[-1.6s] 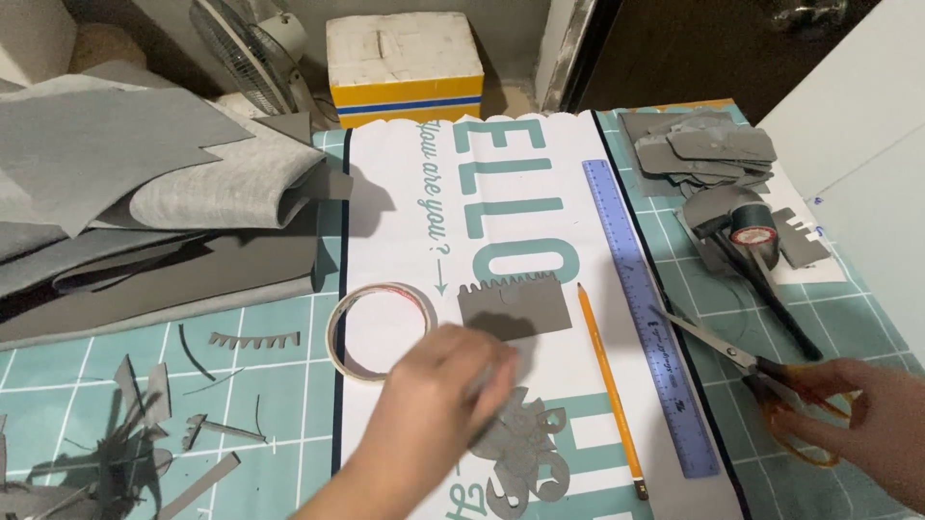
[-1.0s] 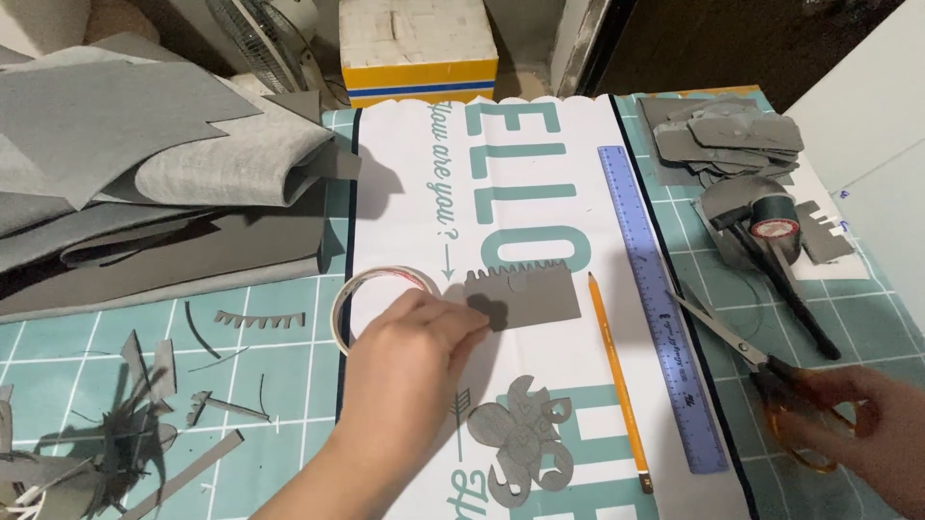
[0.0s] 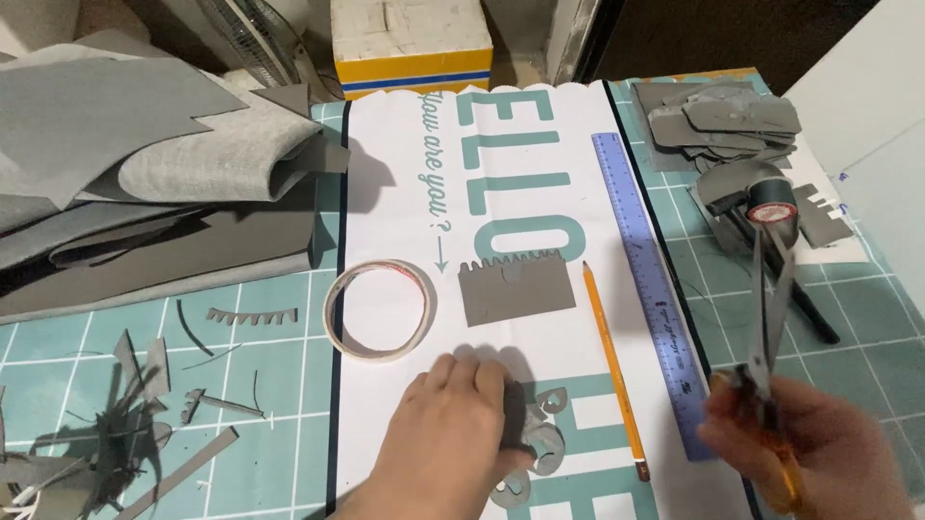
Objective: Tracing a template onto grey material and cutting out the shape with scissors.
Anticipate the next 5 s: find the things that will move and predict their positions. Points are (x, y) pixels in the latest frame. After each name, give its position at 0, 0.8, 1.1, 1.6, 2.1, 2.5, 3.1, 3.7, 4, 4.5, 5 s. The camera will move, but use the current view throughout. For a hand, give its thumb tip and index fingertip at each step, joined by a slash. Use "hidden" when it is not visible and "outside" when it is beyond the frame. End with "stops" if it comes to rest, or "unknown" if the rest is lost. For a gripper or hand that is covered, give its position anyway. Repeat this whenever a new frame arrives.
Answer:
orange-handled scissors: (760, 373) (803, 394) (689, 410) (647, 475) (634, 474) (634, 470) (625, 476) (622, 494) (620, 500) (615, 496) hidden
grey cutout with rounded lobes: (526, 438) (581, 422) (554, 397) (559, 418) (564, 427) (560, 422) (550, 407) (557, 425) (554, 429) (544, 427) (539, 411)
left hand: (525, 466)/(490, 381) (571, 445)/(560, 359) (557, 394)/(549, 385) (568, 414)/(546, 374) (579, 431)/(521, 378) (573, 422)/(522, 373) (547, 382)/(526, 373) (552, 380)/(552, 429) (544, 368)/(592, 393) (536, 361)/(586, 392) (531, 355)/(569, 391)
right hand: (704, 429)/(708, 403) (626, 418)/(671, 423) (629, 446)/(627, 447) (651, 516)/outside (653, 519)/(641, 511) outside/(627, 501) (641, 518)/(635, 519) (631, 509)/(668, 498) outside outside/(668, 518) unknown

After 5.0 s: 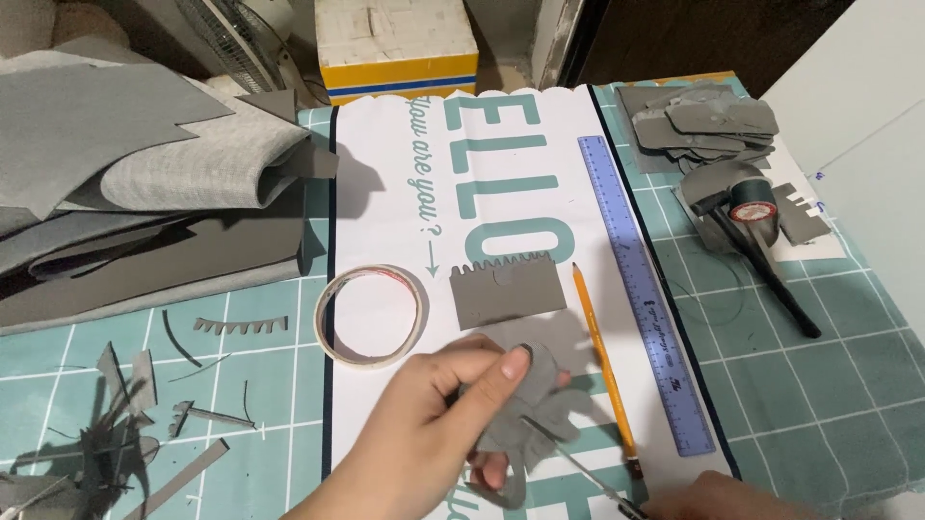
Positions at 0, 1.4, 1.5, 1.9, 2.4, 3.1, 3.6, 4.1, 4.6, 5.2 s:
orange-handled scissors: hidden (726, 360) (717, 360) (718, 356) (571, 437) stops
grey cutout with rounded lobes: (529, 413) (462, 438) stops
tiny grey piece: hidden (573, 415) (564, 414) (559, 395) (553, 393) (547, 396) (543, 383) stops
left hand: (520, 357)/(559, 392) (545, 406)/(545, 388) (551, 416)/(557, 405) (543, 408)/(545, 413) (547, 394)/(537, 416) (539, 398)/(520, 424) (538, 393)/(513, 423) (535, 393)/(517, 419) (532, 392)/(516, 414) (530, 393)/(518, 407)

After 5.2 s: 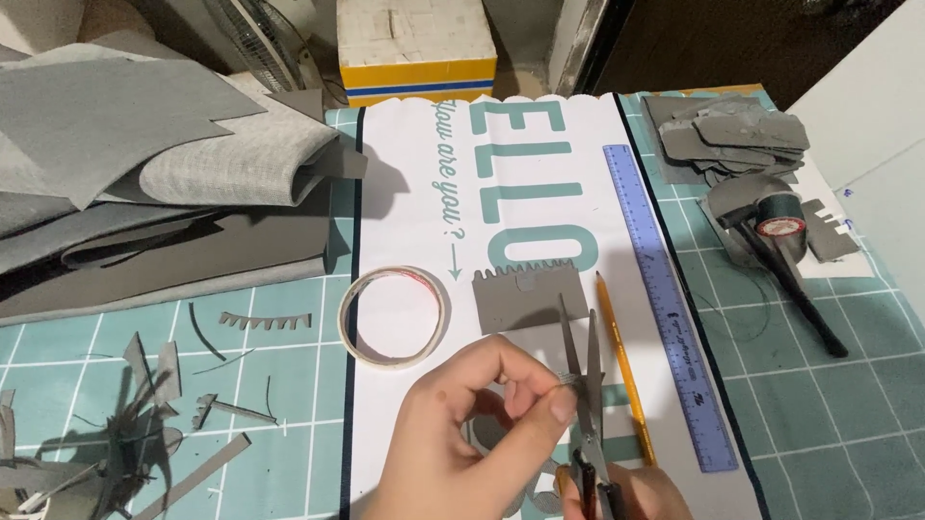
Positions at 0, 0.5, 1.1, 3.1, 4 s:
right hand: (567, 492)/(579, 518) (573, 475)/(590, 514) (580, 489)/(593, 519) outside/(596, 519) outside/(611, 514)

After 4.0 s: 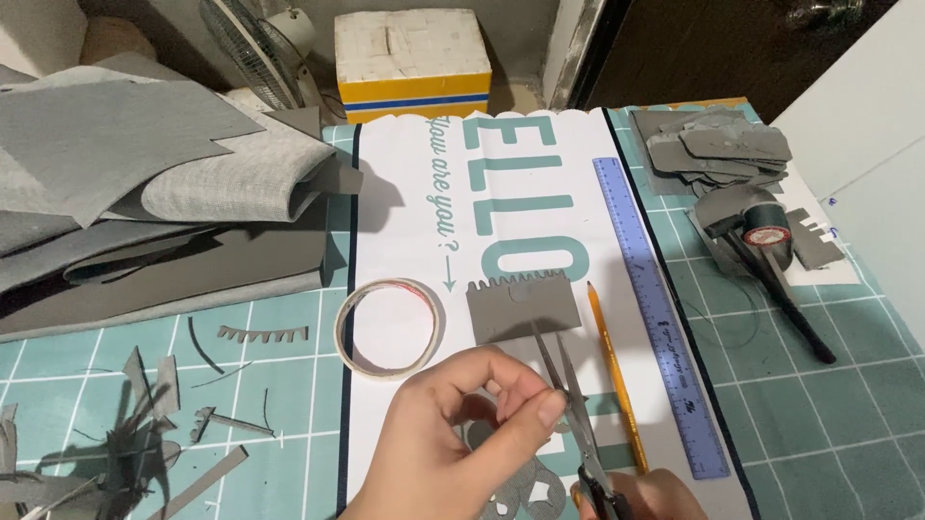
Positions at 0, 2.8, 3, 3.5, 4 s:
left hand: (558, 399)/(550, 414) (554, 406)/(552, 405) (558, 405)/(557, 406) (553, 417)/(547, 419) (550, 406)/(542, 407)

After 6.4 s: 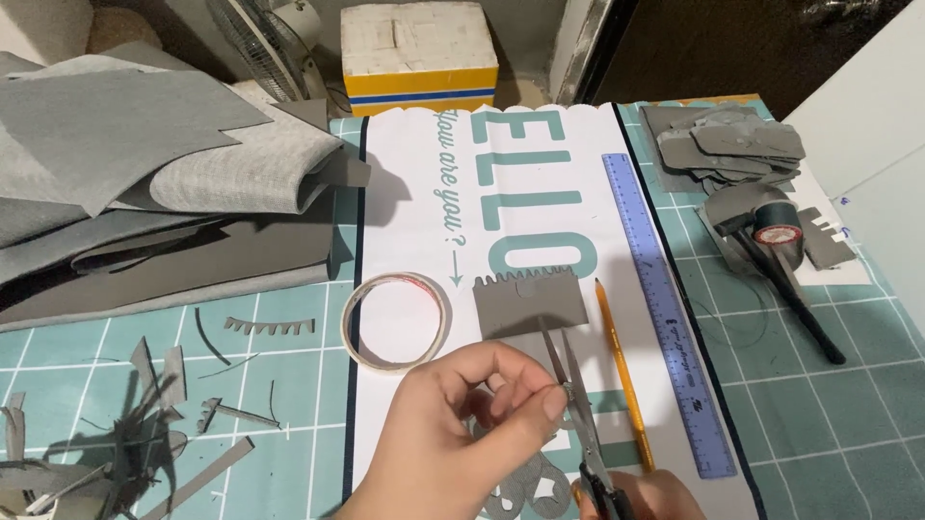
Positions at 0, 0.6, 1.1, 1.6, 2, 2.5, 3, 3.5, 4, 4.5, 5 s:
orange-handled scissors: (588, 445) (587, 446) (583, 444) (646, 424) (772, 382) (717, 341) (708, 343) (686, 340) (560, 295) (557, 262) (698, 167)
grey cutout with rounded lobes: (525, 471) (525, 471) (525, 471) (525, 471) (525, 471) (525, 471) (525, 471) (525, 471) (525, 471) (525, 471) (525, 450)
tiny grey piece: (565, 389) (561, 387) (559, 383) (571, 388) (597, 424) (595, 424) (592, 424) (584, 423) hidden hidden hidden
left hand: (560, 400)/(552, 405) (556, 396)/(548, 407) (553, 393)/(545, 402) (558, 395)/(554, 404) (592, 424)/(586, 418) (577, 437)/(595, 414) (594, 434)/(598, 404) (588, 436)/(590, 401) (459, 298)/(458, 290) (460, 309)/(466, 307) (510, 476)/(484, 387)

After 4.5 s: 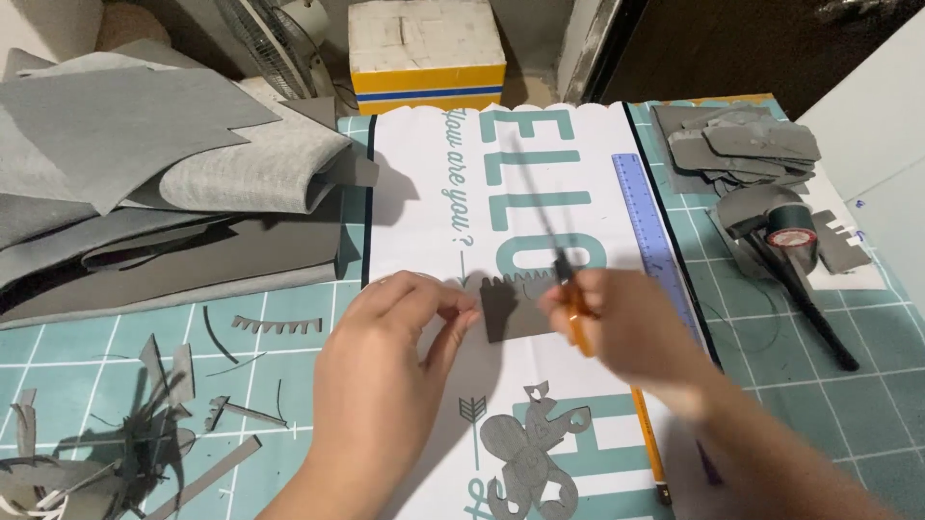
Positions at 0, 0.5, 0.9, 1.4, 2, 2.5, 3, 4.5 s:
orange-handled scissors: (562, 267) (709, 172) (640, 218) (595, 287) (651, 251) (571, 358) (567, 361) (629, 297)
grey cutout with rounded lobes: (529, 456) (528, 458) (539, 450) (546, 405) (524, 309) (475, 322) (481, 338) (506, 441)
left hand: (463, 316)/(469, 313) (512, 482)/(487, 392) (509, 464)/(499, 430) (550, 390)/(558, 378) (501, 341)/(497, 354) (485, 326)/(483, 334) (490, 337)/(487, 343) (529, 426)/(491, 394)
right hand: (552, 311)/(543, 315) (632, 232)/(663, 264) (593, 288)/(605, 311) (580, 386)/(620, 382) (633, 361)/(611, 332) (639, 435)/(627, 432) (601, 383)/(609, 418) (627, 341)/(653, 375)

